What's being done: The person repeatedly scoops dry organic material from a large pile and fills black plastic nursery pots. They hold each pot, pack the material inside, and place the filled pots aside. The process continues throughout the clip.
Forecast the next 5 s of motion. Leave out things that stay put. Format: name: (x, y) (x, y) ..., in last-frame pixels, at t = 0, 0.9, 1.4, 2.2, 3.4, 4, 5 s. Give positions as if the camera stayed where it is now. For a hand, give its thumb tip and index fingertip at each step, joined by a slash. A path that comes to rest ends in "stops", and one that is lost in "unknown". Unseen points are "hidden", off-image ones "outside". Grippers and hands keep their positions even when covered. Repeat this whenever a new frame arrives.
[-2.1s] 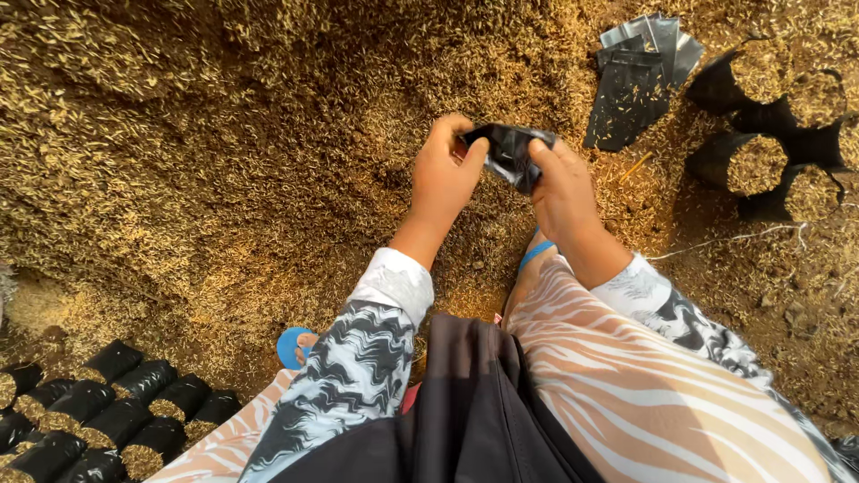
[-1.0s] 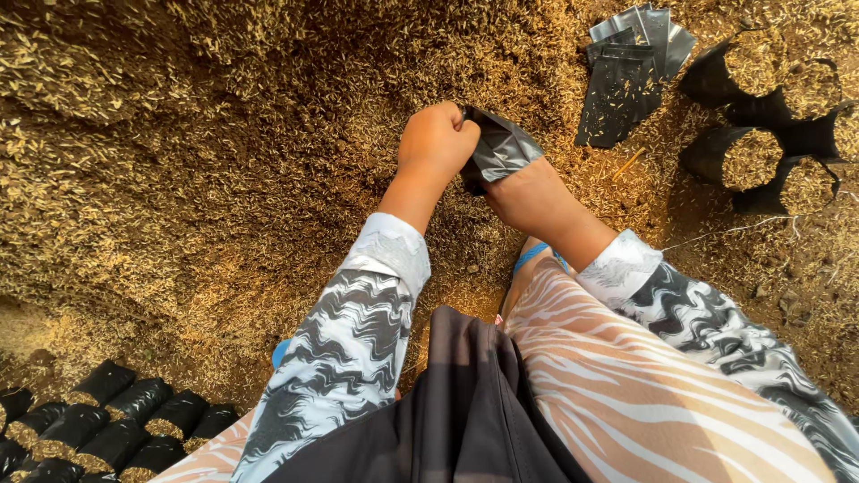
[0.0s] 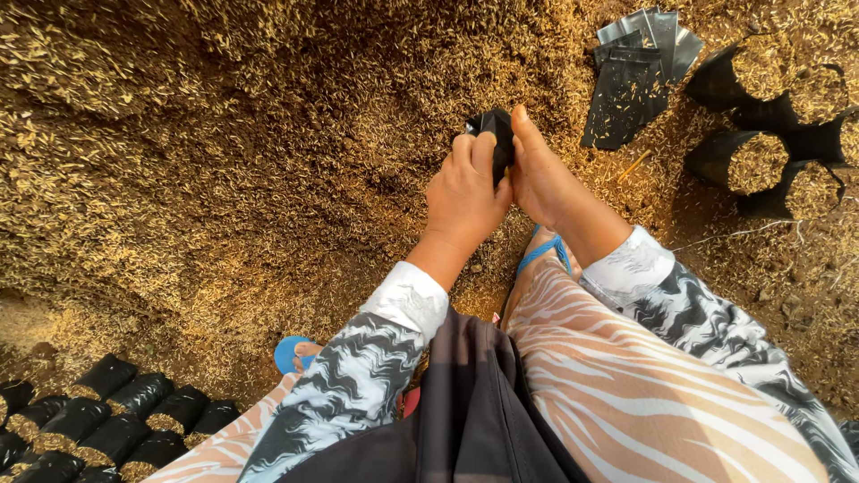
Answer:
black plastic nursery bag: (493, 138) (460, 160) (470, 157) (482, 167) (498, 164) (492, 170) (477, 146)
left hand: (507, 178)/(491, 141) (431, 157)/(430, 157) (444, 161)/(441, 164) (463, 151)/(448, 165) (476, 157)/(468, 142) (482, 184)/(457, 188) (452, 163)/(461, 150)
right hand: (524, 107)/(478, 125) (481, 184)/(479, 144) (518, 104)/(513, 91) (504, 138)/(516, 115) (525, 113)/(543, 69) (527, 110)/(527, 99) (520, 148)/(536, 116)

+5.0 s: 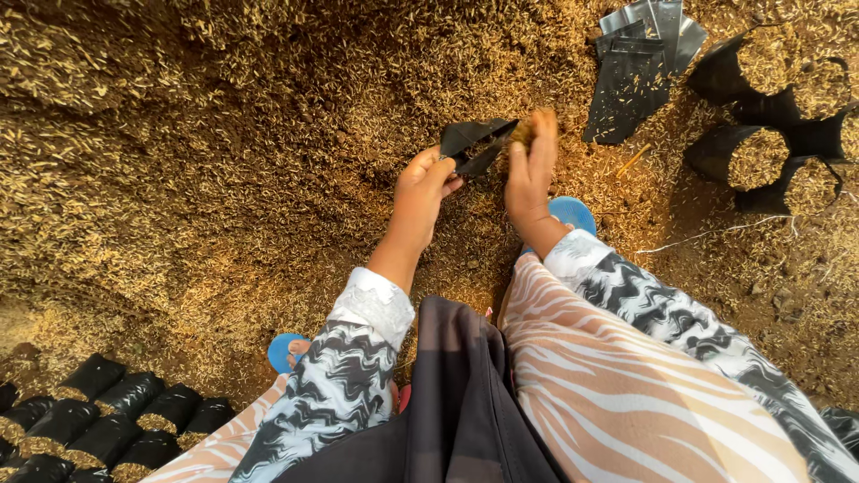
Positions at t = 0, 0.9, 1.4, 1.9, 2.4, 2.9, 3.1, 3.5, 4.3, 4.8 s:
black plastic nursery bag: (475, 144) (473, 118) (462, 119) (464, 116) (467, 115) (464, 116) (460, 118) (494, 161) (501, 185) (500, 180)
left hand: (450, 161)/(459, 147) (442, 141)/(452, 120) (432, 141)/(442, 121) (433, 139)/(443, 118) (437, 140)/(445, 121) (432, 141)/(442, 122) (429, 140)/(439, 126) (467, 174)/(473, 176) (481, 173)/(473, 165) (483, 156)/(476, 154)
right hand: (519, 146)/(534, 113) (519, 107)/(523, 67) (535, 122)/(536, 87) (601, 149)/(607, 149) (542, 218)/(509, 205) (511, 239)/(469, 229) (504, 182)/(465, 162) (520, 147)/(524, 133) (505, 132)/(509, 89) (510, 108)/(512, 90)

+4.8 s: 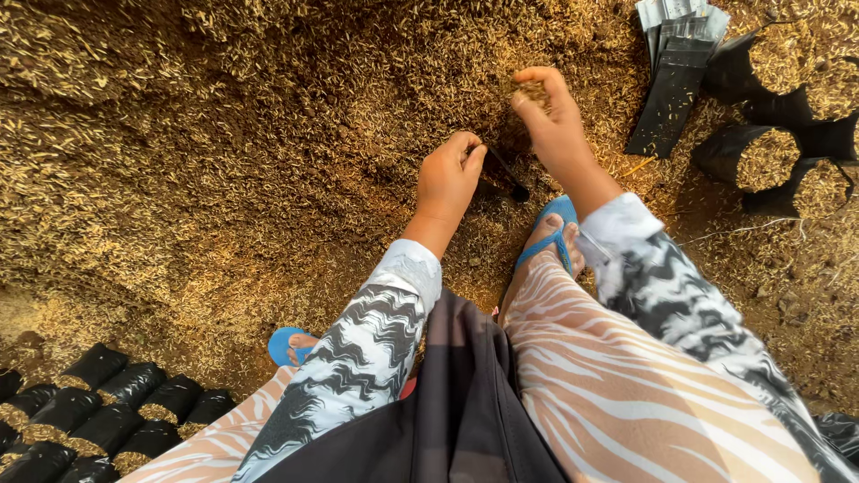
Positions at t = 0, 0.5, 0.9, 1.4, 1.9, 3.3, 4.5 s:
black plastic nursery bag: (502, 174) (495, 161) (496, 165) (485, 154) (477, 192) (489, 160) (500, 112)
left hand: (484, 150)/(477, 147) (481, 144)/(476, 140) (475, 145)/(473, 138) (467, 149)/(460, 148) (454, 179)/(450, 175) (461, 143)/(457, 141) (485, 113)/(466, 116)
right hand: (512, 100)/(515, 80) (488, 155)/(493, 136) (506, 182)/(522, 154) (503, 153)/(507, 138) (481, 153)/(472, 124) (485, 207)/(464, 165) (525, 139)/(502, 115)

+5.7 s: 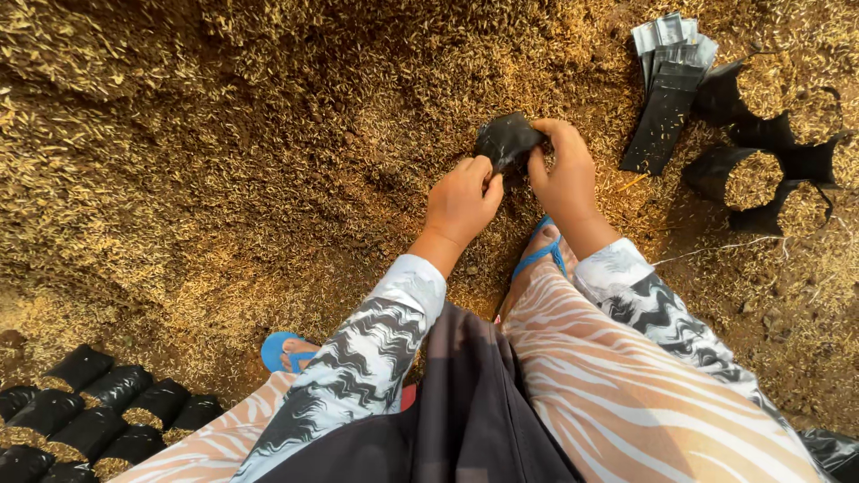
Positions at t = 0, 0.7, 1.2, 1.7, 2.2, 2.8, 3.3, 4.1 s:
black plastic nursery bag: (507, 142) (503, 125) (514, 132) (505, 138) (500, 136) (506, 146) (499, 143) (497, 152)
left hand: (499, 179)/(486, 181) (487, 137)/(478, 132) (496, 112)/(493, 107) (487, 131)/(477, 134) (481, 126)/(468, 135) (489, 129)/(473, 137) (481, 155)/(469, 167) (494, 175)/(481, 188)
right hand: (535, 149)/(537, 126) (511, 167)/(496, 131) (525, 146)/(535, 129) (526, 182)/(520, 143) (512, 153)/(504, 140) (553, 149)/(561, 146) (540, 100)/(542, 64) (546, 117)/(544, 103)

